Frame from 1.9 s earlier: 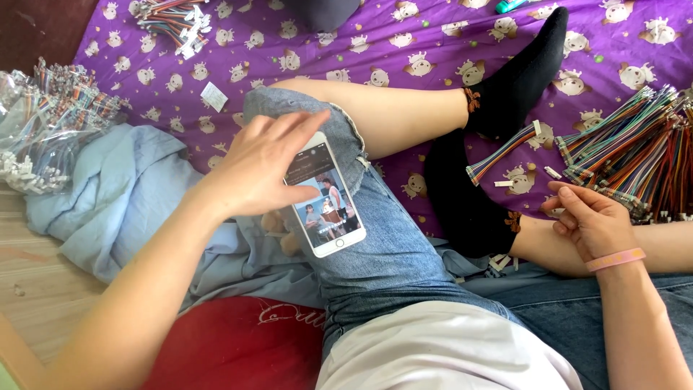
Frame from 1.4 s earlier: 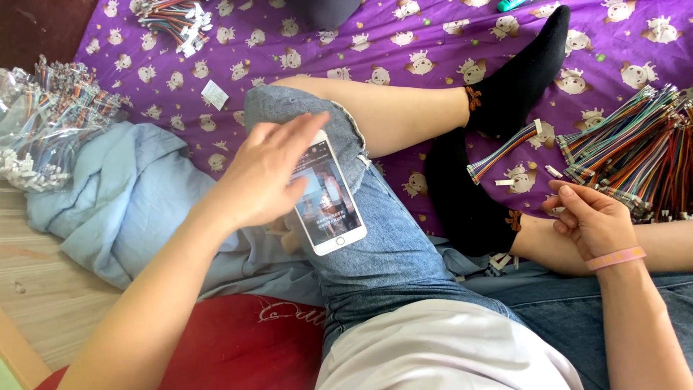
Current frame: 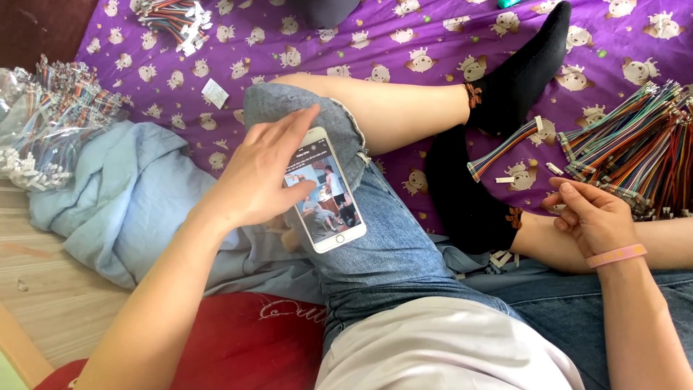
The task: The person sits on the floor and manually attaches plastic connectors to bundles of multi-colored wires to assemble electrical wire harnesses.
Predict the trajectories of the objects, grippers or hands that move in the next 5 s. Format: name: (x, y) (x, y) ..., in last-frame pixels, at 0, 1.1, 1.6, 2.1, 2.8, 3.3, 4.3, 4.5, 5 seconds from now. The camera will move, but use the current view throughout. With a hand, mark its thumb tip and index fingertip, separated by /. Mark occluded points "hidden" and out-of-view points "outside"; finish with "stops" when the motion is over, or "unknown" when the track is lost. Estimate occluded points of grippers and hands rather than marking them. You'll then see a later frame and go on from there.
multicolored ribbon wire bundle: hidden (594, 159) (573, 164) (561, 173) (563, 278) (561, 260) (557, 228) (556, 239) (556, 253)
white plastic connector: hidden hidden hidden hidden hidden hidden (585, 256) (581, 258) (559, 273)
left hand: (303, 187)/(314, 108) (564, 181)/(553, 189) (589, 217)/(599, 217) (577, 182)/(588, 188) (633, 261)/(638, 273) (626, 262)/(632, 254) (564, 238)/(565, 243) (565, 249)/(565, 254) (566, 261)/(564, 268)
right hand: (568, 184)/(556, 180) (582, 191)/(573, 187) (557, 238)/(551, 240) (542, 264)/(535, 260) (651, 256)/(607, 232) (638, 243)/(618, 237) (606, 264)/(582, 210) (583, 268)/(561, 223) (564, 282)/(546, 248)

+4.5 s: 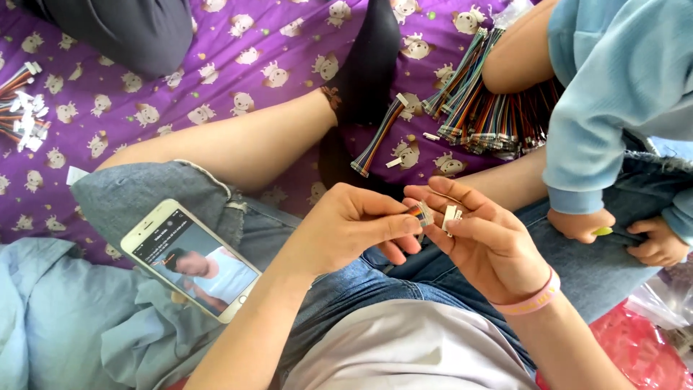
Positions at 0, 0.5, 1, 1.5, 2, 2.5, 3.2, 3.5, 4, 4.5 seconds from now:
multicolored ribbon wire bundle: (409, 217) (416, 229) (419, 237) (428, 247) (427, 243) (388, 256) (425, 244) (383, 257) (427, 241) (430, 233)
white plastic connector: (449, 218) (448, 231) (443, 250) (453, 245) (452, 241) (449, 245) (448, 242) (449, 242) (447, 241) (451, 229)
left hand: (416, 226)/(425, 227) (422, 236)/(430, 239) (428, 251)/(435, 252) (434, 255)/(434, 264) (434, 253)/(431, 263) (430, 255)/(426, 264) (432, 255)/(427, 266) (432, 254)/(425, 264) (431, 252)/(426, 266) (435, 241)/(429, 260)
right hand: (452, 227)/(424, 189) (452, 239)/(433, 210) (447, 258)/(436, 248) (469, 245)/(440, 229) (469, 246)/(442, 222) (463, 252)/(440, 227) (466, 245)/(439, 223) (466, 248)/(440, 224) (463, 244)/(439, 223) (460, 247)/(439, 214)

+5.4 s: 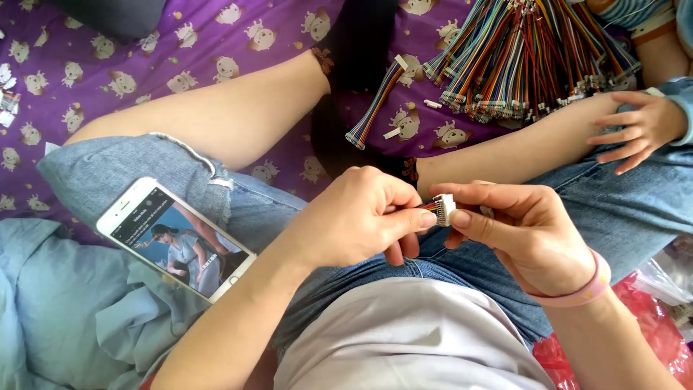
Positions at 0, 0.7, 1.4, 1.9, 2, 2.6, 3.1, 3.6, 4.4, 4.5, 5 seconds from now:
multicolored ribbon wire bundle: (427, 210) (427, 209) (430, 206) (425, 202) (425, 202) (412, 190) (434, 184) (437, 181) (371, 92) (371, 91) (376, 102)
white plastic connector: (447, 209) (449, 208) (446, 208) (442, 202) (439, 202) (445, 190) (464, 185) (462, 181) (397, 81) (413, 76) (420, 81)
left hand: (432, 223)/(422, 242) (431, 223)/(423, 239) (430, 217)/(424, 232) (422, 208)/(411, 231) (422, 211)/(409, 234) (427, 200)/(415, 202) (430, 193)/(423, 193) (435, 192)/(427, 196) (394, 132)/(386, 100) (403, 136)/(396, 112) (460, 150)/(455, 169)
right hand: (462, 218)/(442, 192) (461, 222)/(441, 193) (455, 213)/(442, 192) (448, 210)/(438, 189) (443, 211)/(434, 191) (450, 196)/(439, 180) (472, 189)/(455, 172) (469, 187)/(451, 172) (447, 86)/(457, 102) (446, 88)/(453, 103) (466, 174)/(443, 191)

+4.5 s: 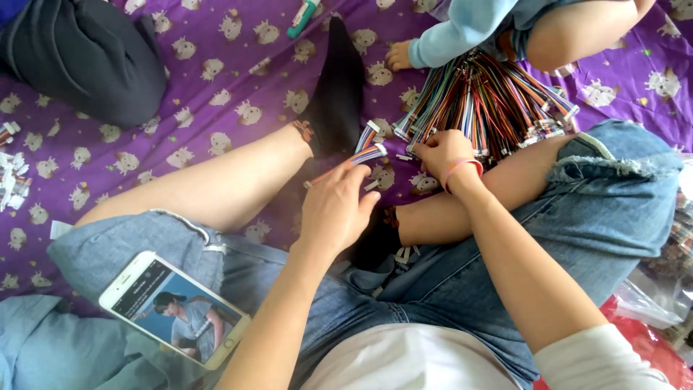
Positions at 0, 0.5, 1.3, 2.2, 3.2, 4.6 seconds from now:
multicolored ribbon wire bundle: (346, 165) (348, 182) stops
white plastic connector: (381, 149) (384, 165) stops
multicolored ribbon wire bundle: hidden (420, 188) (399, 219) (417, 302) (406, 309) (386, 288)
left hand: (379, 198)/(372, 176) (423, 216)/(422, 232) (399, 222)/(418, 221) (450, 286)/(462, 280) (441, 283)/(449, 285) (419, 261)/(429, 266)
right hand: (417, 148)/(425, 161) (435, 232)/(417, 248) (420, 305)/(405, 305) (467, 242)/(437, 242) (450, 251)/(435, 244) (461, 252)/(431, 200)

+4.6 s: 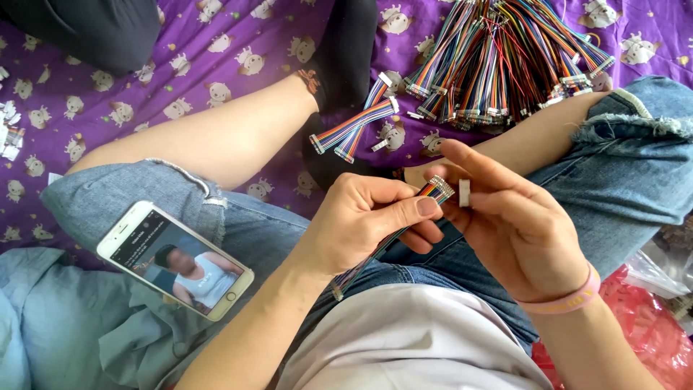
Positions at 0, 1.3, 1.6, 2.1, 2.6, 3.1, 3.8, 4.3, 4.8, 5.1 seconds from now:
multicolored ribbon wire bundle: (390, 238) (377, 247) (376, 248) (374, 249) (377, 248) (378, 245) (419, 224) (417, 217) (438, 270) (450, 260)
white plastic connector: (465, 193) (448, 231) (447, 231) (444, 229) (448, 231) (442, 228) (437, 226) (425, 219) (462, 258) (464, 253)
left hand: (428, 209)/(438, 216) (423, 250)/(420, 262) (420, 249)/(417, 262) (419, 249)/(414, 263) (420, 249)/(415, 264) (419, 245)/(411, 260) (417, 242)/(409, 257) (412, 241)/(405, 258) (435, 258)/(435, 275) (440, 259)/(439, 267)
right hand: (474, 202)/(444, 145) (463, 236)/(443, 224) (461, 236)/(441, 220) (458, 232)/(438, 220) (461, 235)/(440, 220) (457, 231)/(436, 216) (449, 233)/(436, 217) (433, 236)/(425, 224) (465, 263)/(449, 254) (465, 248)/(450, 239)

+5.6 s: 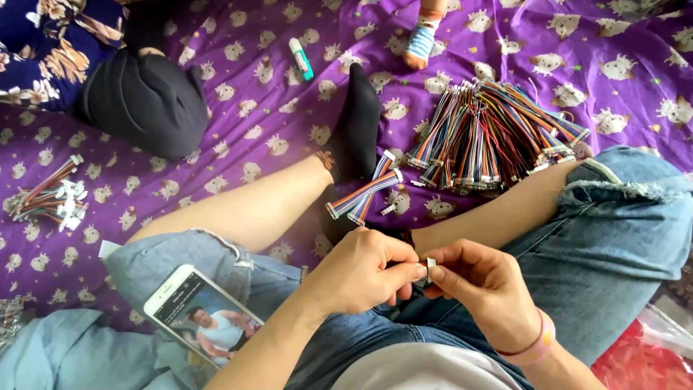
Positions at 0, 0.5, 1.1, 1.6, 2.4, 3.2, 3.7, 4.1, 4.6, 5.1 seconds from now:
multicolored ribbon wire bundle: (416, 266) (404, 257) (383, 181) (376, 209) (376, 209) (376, 209) (376, 209) (376, 209) hidden hidden
white plastic connector: (431, 269) (432, 255) (407, 172) (417, 183) (440, 209) (440, 209) (440, 209) hidden hidden hidden
multicolored ribbon wire bundle: hidden hidden hidden hidden (466, 145) (455, 193) (447, 204) (435, 202) (419, 233) (419, 256)
left hand: (420, 272)/(414, 289) (417, 268)/(417, 268) (404, 202)/(402, 186) (424, 177)/(418, 168) (447, 151)/(447, 155) (449, 238)/(458, 228) (447, 253)/(447, 253) (459, 260)/(474, 253) (418, 201)/(439, 203) (423, 210)/(443, 210)
right hand: (437, 272)/(427, 261) (436, 260)/(427, 249) (421, 291)/(416, 284) (417, 295)/(419, 297) (419, 311)/(411, 310) (455, 244)/(453, 268) (466, 264)/(469, 296) (452, 276)/(445, 289) (448, 300)/(431, 299) (440, 319)/(415, 310)

